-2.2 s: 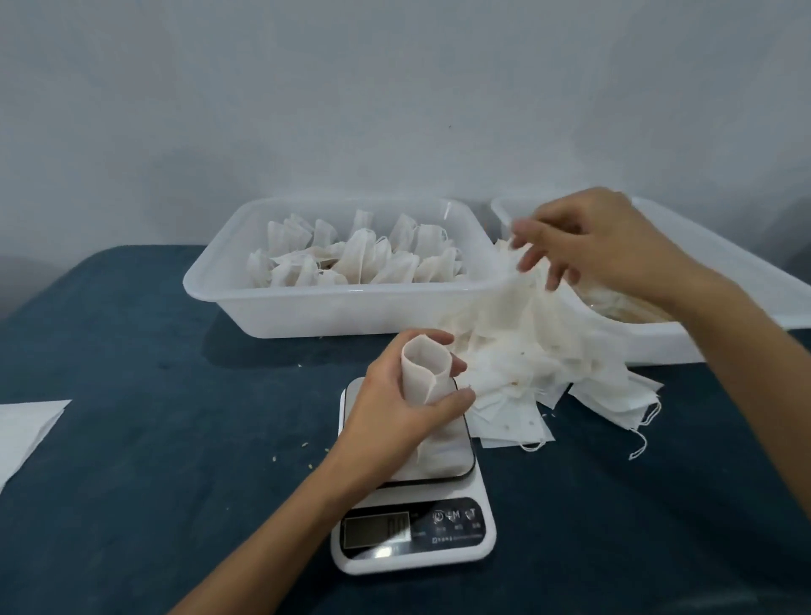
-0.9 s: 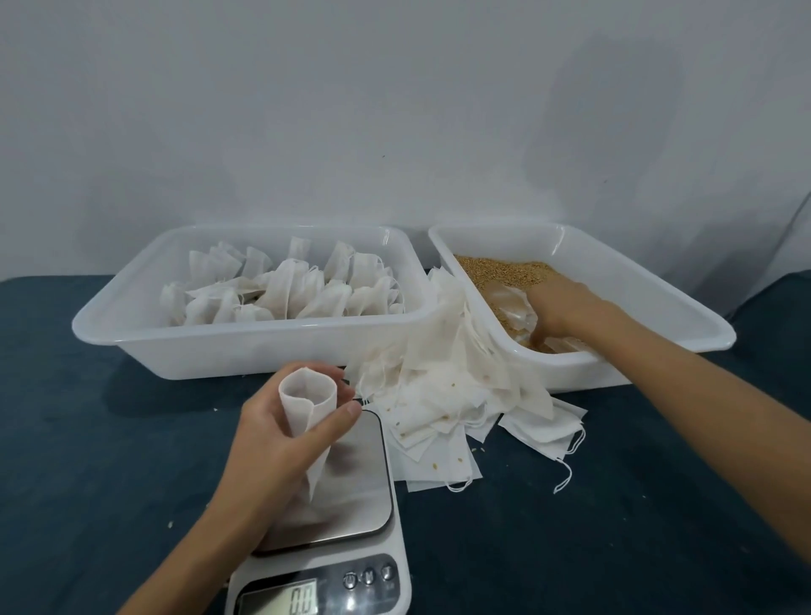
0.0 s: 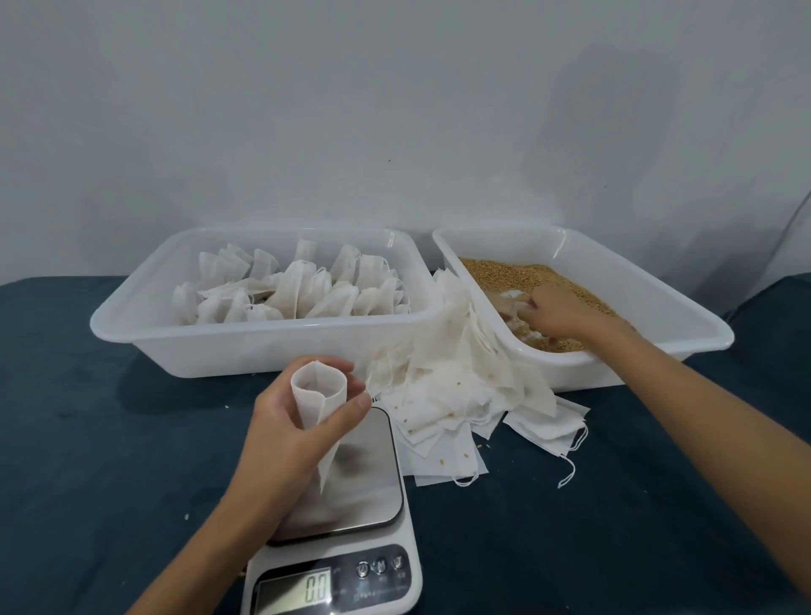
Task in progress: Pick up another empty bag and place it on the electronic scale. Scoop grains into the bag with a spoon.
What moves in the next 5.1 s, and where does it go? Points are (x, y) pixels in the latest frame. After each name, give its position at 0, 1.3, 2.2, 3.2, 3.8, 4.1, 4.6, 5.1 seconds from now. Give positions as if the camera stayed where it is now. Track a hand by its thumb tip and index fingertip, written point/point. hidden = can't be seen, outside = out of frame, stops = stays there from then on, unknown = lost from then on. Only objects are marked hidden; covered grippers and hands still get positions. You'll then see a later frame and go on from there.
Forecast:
white drawstring filter bag: (319, 407) (333, 411) (332, 416) (330, 413) (329, 413) (327, 414) (324, 415) (333, 431)
clear plastic scoop: (509, 306) (416, 327) (398, 333) (400, 336) (401, 337) (402, 339) (413, 329) (518, 296)
left hand: (364, 403)/(352, 376) (374, 408)/(362, 386) (382, 413)/(361, 366) (382, 416)/(359, 369) (381, 410)/(358, 367) (380, 410)/(358, 368) (376, 407)/(355, 376) (357, 388)/(376, 399)
right hand: (520, 308)/(537, 324) (470, 308)/(448, 290) (458, 299)/(436, 278) (461, 302)/(437, 280) (459, 305)/(434, 282) (458, 307)/(433, 284) (467, 315)/(449, 298) (543, 314)/(554, 321)

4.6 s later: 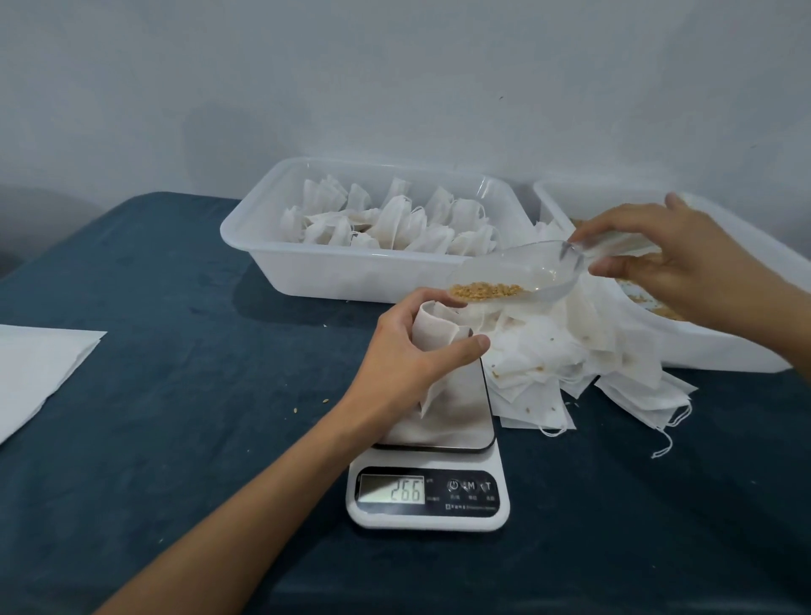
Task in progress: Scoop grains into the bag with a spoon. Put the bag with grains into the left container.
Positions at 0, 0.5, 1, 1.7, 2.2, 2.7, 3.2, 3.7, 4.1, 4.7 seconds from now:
white drawstring filter bag: (437, 339) (447, 354) (456, 279) (439, 202) (444, 205) (448, 207) hidden hidden hidden hidden
white drawstring filter bag: hidden hidden hidden hidden hidden hidden (521, 310) (549, 268) (457, 283) (458, 303)
clear plastic scoop: (526, 273) (626, 259) (623, 286) (642, 299) stops
left hand: (487, 340)/(465, 309) (470, 319)/(484, 333) (469, 238)/(488, 260) (424, 182)/(425, 188) (424, 193)/(426, 197) (467, 175)/(453, 166) (464, 293)/(505, 290) (516, 261)/(519, 270) (426, 274)/(423, 289) (469, 323)/(466, 323)
right hand: (590, 264)/(573, 242) (657, 281)/(669, 291) (657, 299)/(667, 299) (634, 233)/(624, 242) (648, 230)/(634, 239) (649, 230)/(636, 239) (632, 207)/(616, 218) (629, 215)/(609, 217) (485, 316)/(474, 313) (466, 333)/(472, 332)

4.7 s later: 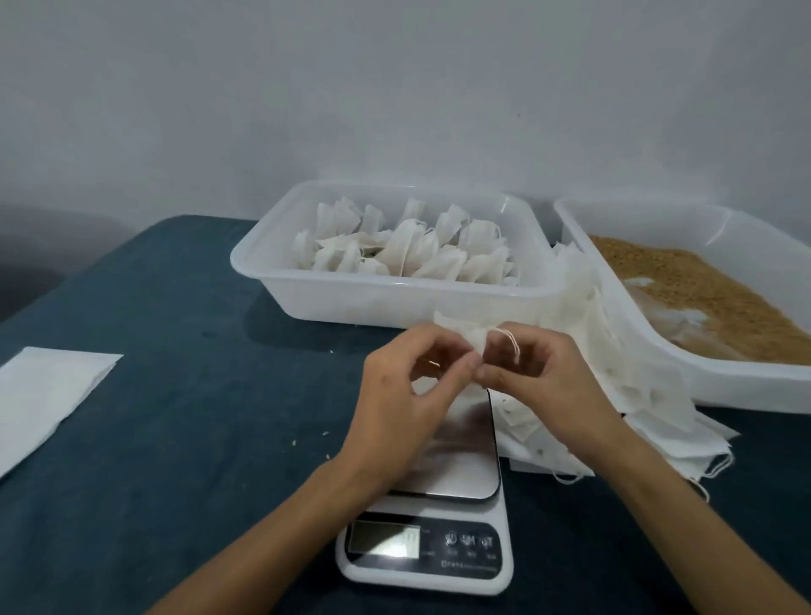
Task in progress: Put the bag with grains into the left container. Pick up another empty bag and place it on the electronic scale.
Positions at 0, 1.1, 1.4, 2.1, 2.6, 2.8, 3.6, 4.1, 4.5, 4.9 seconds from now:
white drawstring filter bag: (461, 337) (455, 336) (468, 339) (473, 347) (477, 360) (471, 363) (463, 384) (445, 365) (434, 358) (436, 358)
clear plastic scoop: (672, 323) (672, 323) (672, 323) (672, 323) (672, 323) (672, 323) (672, 323) (664, 320) (675, 286) (752, 289)
left hand: (473, 360)/(469, 359) (450, 339)/(449, 323) (453, 355)/(457, 340) (427, 331)/(434, 329) (480, 395)/(474, 315) (459, 387)/(472, 326) (506, 394)/(486, 359) (492, 378)/(475, 350) (481, 371)/(467, 341) (487, 372)/(471, 336)
right hand: (469, 370)/(476, 369) (496, 330)/(477, 325) (508, 319)/(507, 339) (503, 327)/(501, 350) (510, 320)/(489, 357) (564, 302)/(486, 341) (552, 312)/(480, 366) (670, 337)/(685, 323) (700, 329)/(739, 317) (796, 315)/(797, 303)

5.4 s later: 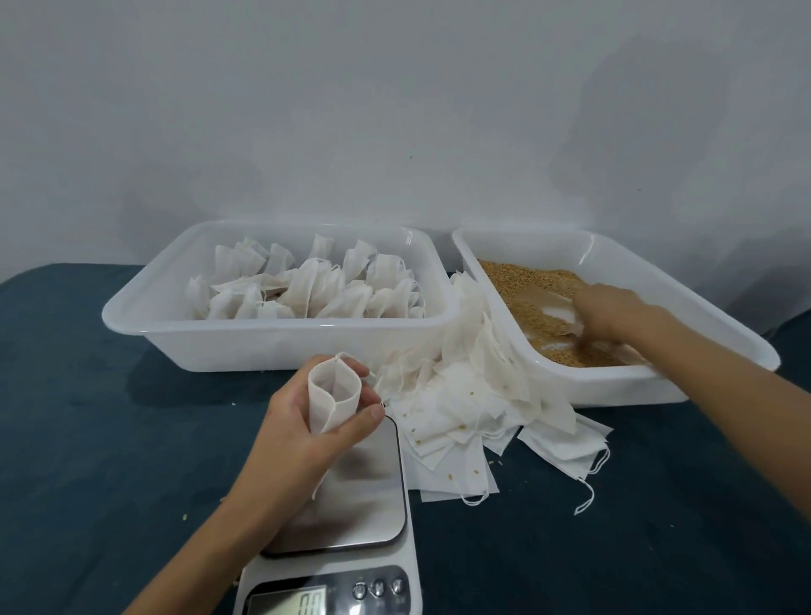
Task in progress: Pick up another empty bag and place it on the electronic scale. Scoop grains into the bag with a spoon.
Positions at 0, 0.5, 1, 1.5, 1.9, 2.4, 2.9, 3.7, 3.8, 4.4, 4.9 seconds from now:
clear plastic scoop: (553, 312) (533, 324) (542, 292) (460, 291) (413, 333) (419, 338) (404, 345) (398, 342) stops
right hand: (574, 346)/(587, 325) (552, 331)/(572, 341) (571, 301)/(580, 303) (497, 308)/(493, 300) (463, 339)/(450, 314) (470, 319)/(445, 296) (458, 321)/(431, 296) (454, 313)/(433, 289) (455, 312)/(432, 288) (455, 304)/(430, 279) (452, 305)/(426, 277)

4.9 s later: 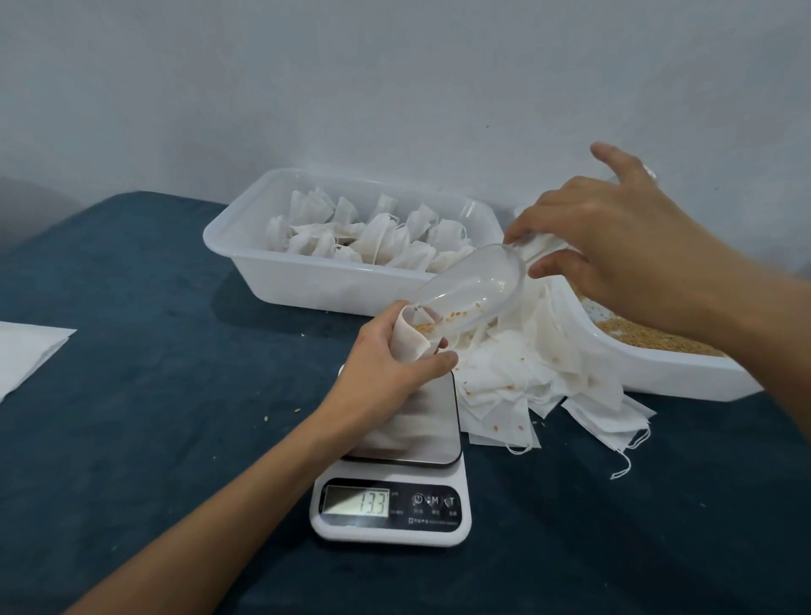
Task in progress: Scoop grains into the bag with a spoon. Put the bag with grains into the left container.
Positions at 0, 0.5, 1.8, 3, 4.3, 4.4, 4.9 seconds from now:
white drawstring filter bag: (411, 342) (407, 338) (403, 342) (360, 207) stops
white drawstring filter bag: hidden hidden hidden hidden (524, 364) (529, 364) (517, 317)
clear plastic scoop: (476, 289) (462, 284) (599, 306) (608, 311) stops
left hand: (453, 358)/(438, 332) (454, 350)/(431, 321) (435, 338)/(430, 326) (369, 172)/(368, 183) (523, 373)/(522, 368) (521, 357)/(523, 360) (492, 285)/(487, 307)
right hand: (537, 264)/(516, 235) (534, 244)/(507, 227) (621, 333)/(640, 316) (565, 273)/(564, 284) (619, 258)/(606, 263) (618, 259)/(606, 263) (592, 257)/(571, 252)

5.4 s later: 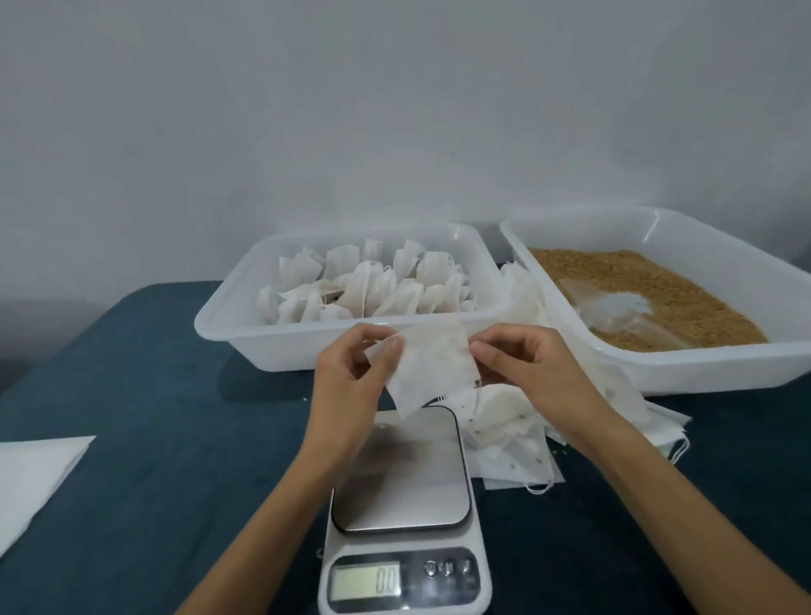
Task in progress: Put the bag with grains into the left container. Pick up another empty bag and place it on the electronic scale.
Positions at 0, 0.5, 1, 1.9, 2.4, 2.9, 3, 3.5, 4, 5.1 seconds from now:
left hand: (400, 338)/(404, 346) (402, 343)/(406, 352) (407, 362)/(392, 355) (439, 369)/(441, 371) (416, 362)/(421, 357) (406, 348)/(413, 366) (408, 349)/(413, 375) (398, 347)/(410, 355) (388, 341)/(395, 342) (454, 382)/(428, 322)
right hand: (472, 347)/(461, 349) (447, 369)/(439, 364) (454, 362)/(470, 376) (450, 365)/(438, 378) (475, 341)/(471, 340) (480, 333)/(473, 365) (471, 340)/(460, 368) (463, 345)/(475, 393) (472, 349)/(480, 391) (466, 343)/(454, 363)

